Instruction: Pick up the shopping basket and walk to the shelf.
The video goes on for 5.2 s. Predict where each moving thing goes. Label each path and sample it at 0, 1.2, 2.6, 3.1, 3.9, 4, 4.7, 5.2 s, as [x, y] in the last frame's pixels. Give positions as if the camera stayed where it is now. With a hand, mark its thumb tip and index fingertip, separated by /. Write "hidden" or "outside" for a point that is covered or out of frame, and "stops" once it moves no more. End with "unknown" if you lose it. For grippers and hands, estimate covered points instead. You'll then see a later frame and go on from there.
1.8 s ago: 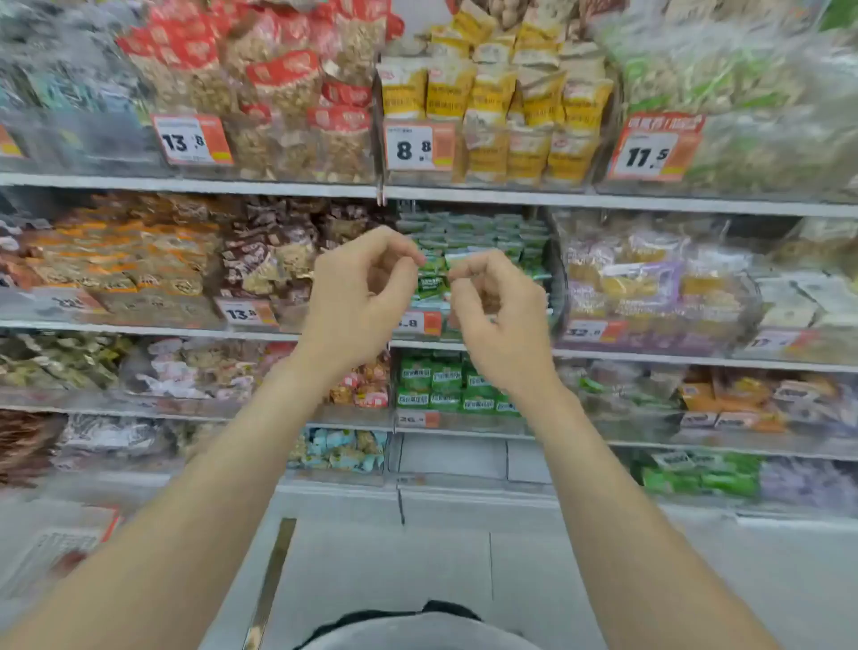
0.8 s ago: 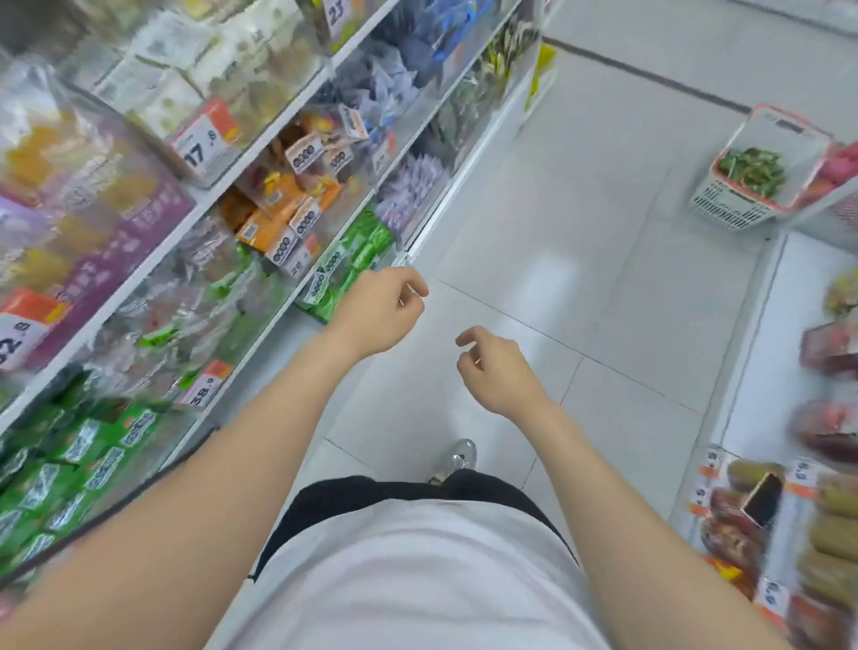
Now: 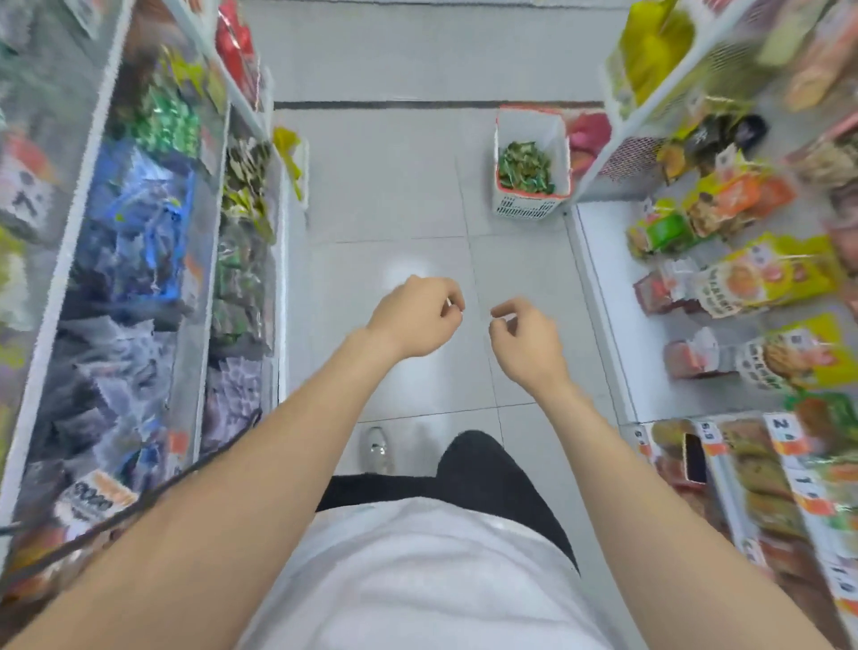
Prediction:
white shopping basket with orange handles: [531, 163] [531, 163] [537, 166] [539, 155] [531, 167] [534, 161] [533, 145] [529, 123]
left hand: [447, 308]/[458, 311] outside [526, 111]/[537, 102] [545, 103]/[545, 104] [543, 146]/[542, 149] [547, 142]/[542, 146] [559, 114]/[557, 129] [582, 90]/[570, 106]
right hand: [502, 323]/[495, 317] outside [539, 110]/[539, 114] [537, 116]/[538, 121] [544, 167]/[548, 176] [548, 153]/[545, 154] [536, 113]/[534, 115] [550, 86]/[541, 77]

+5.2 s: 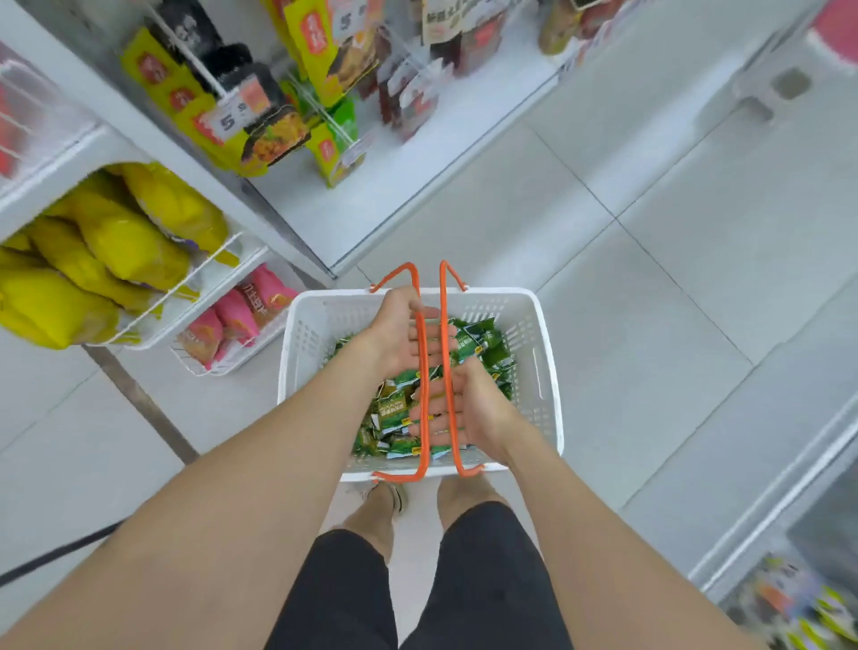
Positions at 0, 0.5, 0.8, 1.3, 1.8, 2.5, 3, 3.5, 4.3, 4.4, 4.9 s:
white shopping basket with orange handles: [420, 379] [704, 273] outside outside outside outside outside outside outside outside outside
left hand: [424, 311]/[441, 316] [810, 191]/[820, 210] outside outside outside outside outside outside outside outside outside
right hand: [457, 371]/[420, 403] [798, 278]/[726, 287] outside outside outside outside outside outside outside outside outside

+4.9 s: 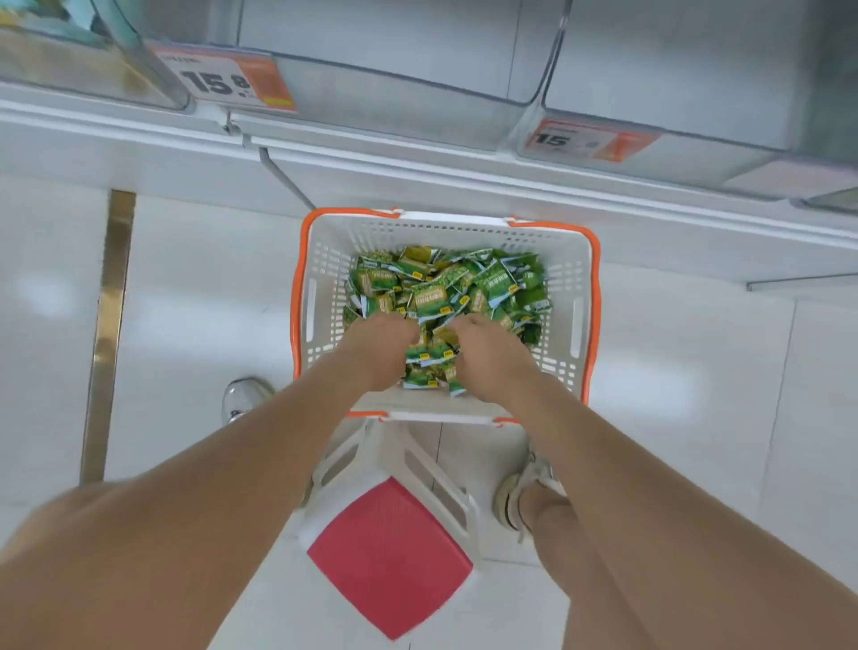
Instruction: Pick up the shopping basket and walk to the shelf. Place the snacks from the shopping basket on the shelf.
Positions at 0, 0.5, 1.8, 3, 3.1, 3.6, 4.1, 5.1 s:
clear plastic shelf bin: [362, 74] [362, 74] [362, 74] outside outside outside outside [346, 26]
green snack packet: hidden hidden [437, 297] [358, 44] outside outside outside outside
left hand: [386, 352]/[411, 340] [408, 291]/[415, 272] [423, 292]/[411, 298] [263, 79]/[247, 19] [260, 82]/[250, 38] [286, 106]/[227, 80] [284, 88]/[218, 67] [283, 130]/[282, 132]
right hand: [467, 358]/[455, 334] [455, 297]/[437, 271] [481, 326]/[484, 337] [370, 65]/[368, 19] [348, 12]/outside outside outside [337, 49]/[327, 54]

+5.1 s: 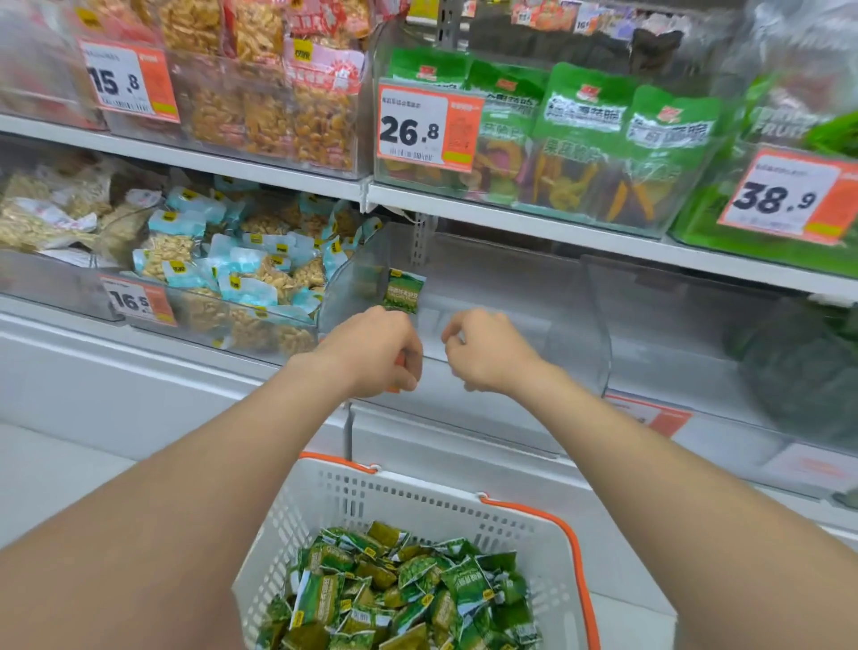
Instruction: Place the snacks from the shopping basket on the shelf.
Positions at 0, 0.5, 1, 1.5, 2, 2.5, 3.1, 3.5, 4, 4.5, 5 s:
green snack packet: hidden hidden hidden hidden [390, 557] [379, 401] [398, 313] [410, 322] [396, 301] stops
left hand: [407, 382]/[409, 381] [406, 389]/[411, 364] [392, 562]/[374, 550] [382, 546]/[362, 557] [352, 512]/[368, 514] [406, 434]/[395, 388] [341, 304]/[361, 298] [340, 324]/[349, 309] [322, 324]/[342, 299] [330, 323]/[333, 317] [345, 576]/[325, 577]
right hand: [460, 341]/[446, 348] [437, 386]/[438, 384] [457, 598]/[452, 592] [475, 648]/[427, 614] [414, 544]/[405, 558] [414, 356]/[400, 368] [411, 321]/[415, 307] [408, 328]/[413, 307] [411, 306]/[424, 263] [402, 304]/[382, 297] [403, 532]/[394, 547]

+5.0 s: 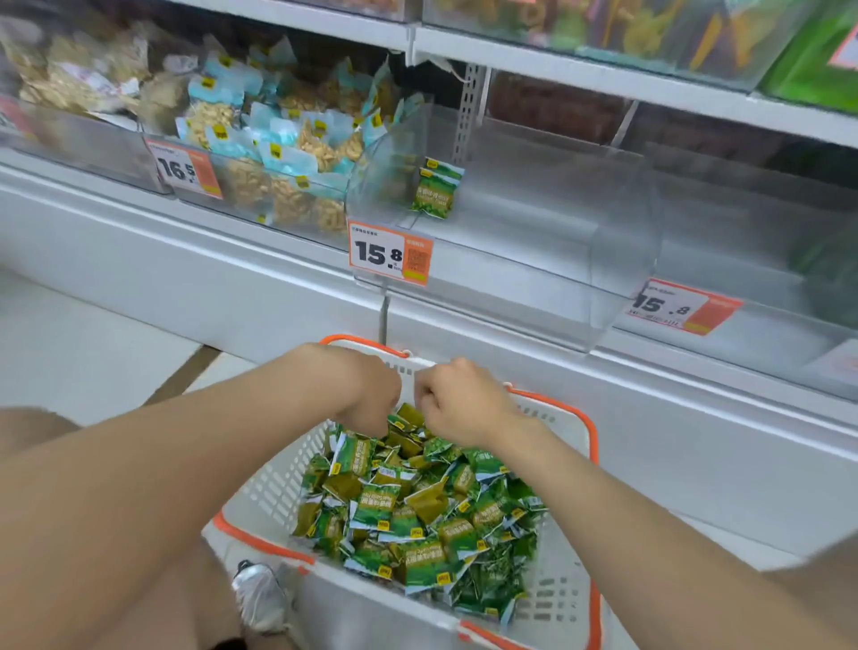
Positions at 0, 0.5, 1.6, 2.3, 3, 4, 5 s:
green snack packet: hidden hidden [420, 299] [451, 201] [430, 197] stops
left hand: [380, 423]/[362, 425] [392, 453]/[391, 464] [396, 259]/[404, 274] [391, 232]/[404, 242] [405, 243]/[380, 235] [416, 328]/[389, 331] [411, 437]/[397, 445]
right hand: [433, 395]/[424, 408] [437, 515]/[432, 499] [426, 275]/[419, 284] [442, 200]/[466, 197] [428, 202]/[458, 181] [449, 223]/[438, 228] [419, 529]/[439, 495]

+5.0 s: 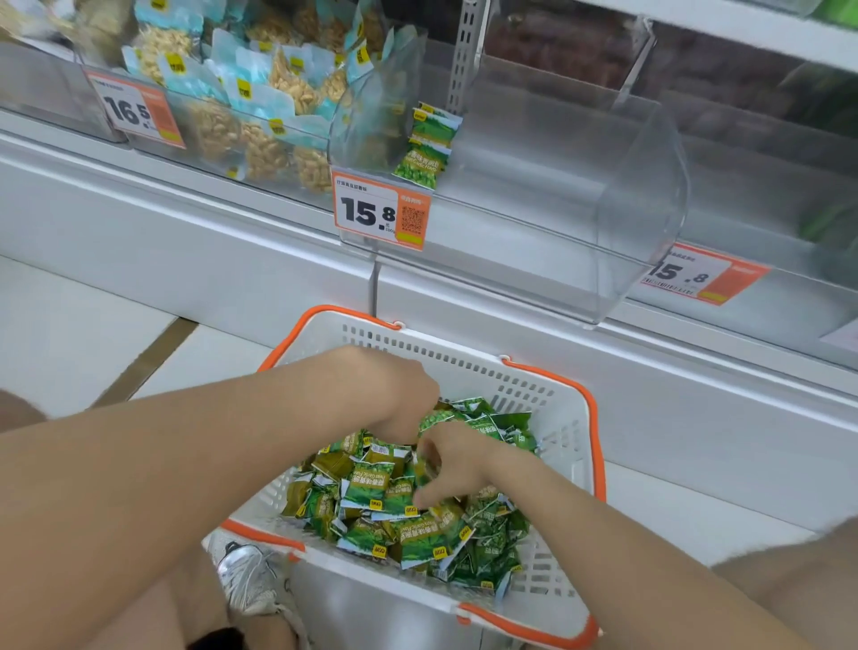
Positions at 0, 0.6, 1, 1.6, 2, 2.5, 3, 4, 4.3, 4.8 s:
green snack packet: hidden [418, 266] [462, 92] [417, 151] [417, 142] [418, 146] [418, 146] [425, 151] stops
left hand: [406, 412]/[392, 422] [399, 309]/[400, 290] [388, 201]/[381, 152] [390, 208]/[358, 187] [396, 209]/[360, 189] [395, 206]/[360, 186] [390, 191]/[360, 184] [399, 357]/[370, 350] [389, 414]/[376, 408] [399, 409]/[382, 409]
right hand: [415, 505]/[435, 469] [439, 257]/[419, 266] [454, 101]/[477, 99] [398, 167]/[436, 157] [406, 154]/[445, 122] [432, 156]/[446, 160] [431, 154]/[431, 153] [439, 269]/[430, 271] [447, 430]/[441, 431] [426, 548]/[405, 506]

